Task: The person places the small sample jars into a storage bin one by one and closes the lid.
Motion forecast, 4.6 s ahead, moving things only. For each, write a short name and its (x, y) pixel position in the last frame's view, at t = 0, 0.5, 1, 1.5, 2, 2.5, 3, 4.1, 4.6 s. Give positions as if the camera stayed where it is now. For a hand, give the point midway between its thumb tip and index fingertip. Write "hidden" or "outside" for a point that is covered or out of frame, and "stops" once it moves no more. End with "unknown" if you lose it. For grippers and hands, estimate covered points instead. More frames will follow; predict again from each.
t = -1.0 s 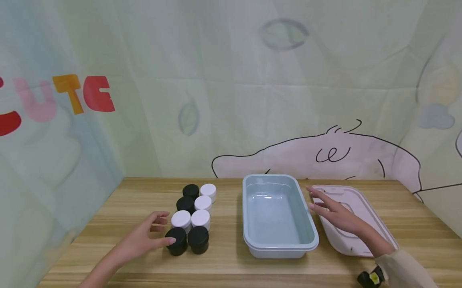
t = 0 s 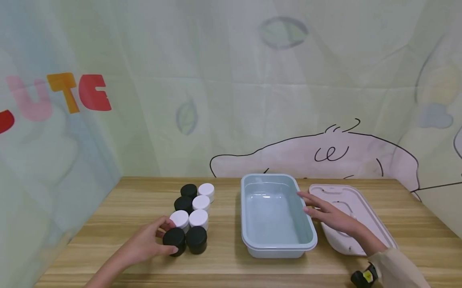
small black jar: (174, 241) (173, 229) (194, 216) (227, 209) (255, 209) (276, 217) (286, 227) (292, 235) (291, 235)
left hand: (170, 237) (170, 224) (189, 211) (221, 205) (248, 204) (269, 212) (279, 223) (283, 230) (261, 215)

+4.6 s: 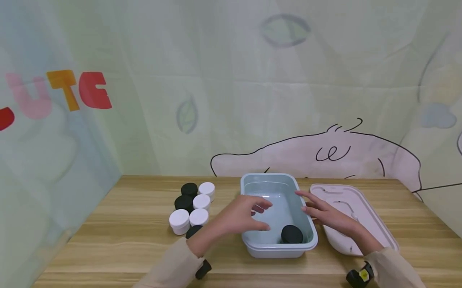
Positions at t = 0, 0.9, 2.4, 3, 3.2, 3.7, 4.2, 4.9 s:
small black jar: (193, 231) (193, 231) (197, 240) (201, 228) (207, 221) (229, 213) (254, 212) (271, 228)
left hand: (262, 215) (204, 218) (193, 234) (197, 223) (202, 218) (223, 208) (248, 206) (266, 223)

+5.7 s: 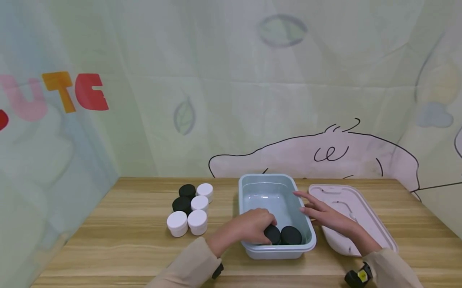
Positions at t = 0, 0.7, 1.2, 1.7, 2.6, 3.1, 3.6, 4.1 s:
small white jar: (178, 223) (178, 223) (178, 223) (178, 223) (177, 225) (175, 222) (180, 214) (205, 204)
left hand: (264, 233) (243, 215) (200, 207) (175, 211) (172, 220) (170, 217) (176, 207) (199, 198)

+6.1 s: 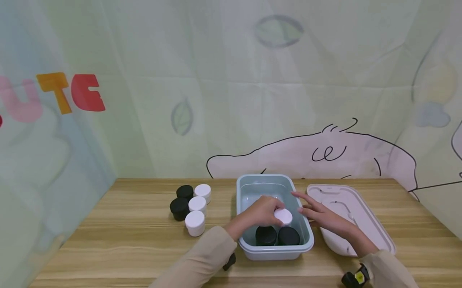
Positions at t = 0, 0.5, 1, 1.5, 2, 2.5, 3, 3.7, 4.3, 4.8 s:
small white jar: (195, 223) (195, 223) (195, 223) (195, 223) (195, 223) (196, 223) (198, 226) (206, 210) (230, 199) (255, 197)
left hand: (275, 215) (270, 222) (260, 203) (226, 200) (196, 206) (189, 215) (192, 221) (199, 206) (223, 195) (249, 195)

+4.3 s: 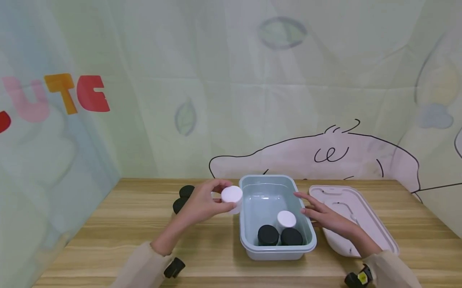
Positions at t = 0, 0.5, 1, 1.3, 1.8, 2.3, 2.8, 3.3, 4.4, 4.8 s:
small white jar: (232, 198) (258, 197) (267, 209) (267, 214) (268, 217) stops
left hand: (226, 195) (251, 195) (259, 206) (260, 211) (257, 218) (254, 207) (220, 195) (184, 193) (177, 203) (176, 194)

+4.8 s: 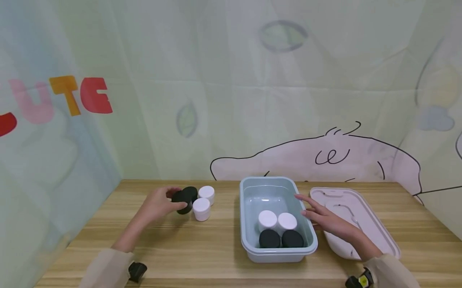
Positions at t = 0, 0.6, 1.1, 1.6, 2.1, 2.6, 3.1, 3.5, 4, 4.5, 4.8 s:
small black jar: (182, 202) (201, 186) (231, 182) (263, 186) (279, 196) (280, 204) stops
left hand: (177, 195) (195, 180) (225, 177) (257, 181) (272, 191) (273, 201) (273, 203) (268, 198) (239, 184) (206, 192) (199, 196)

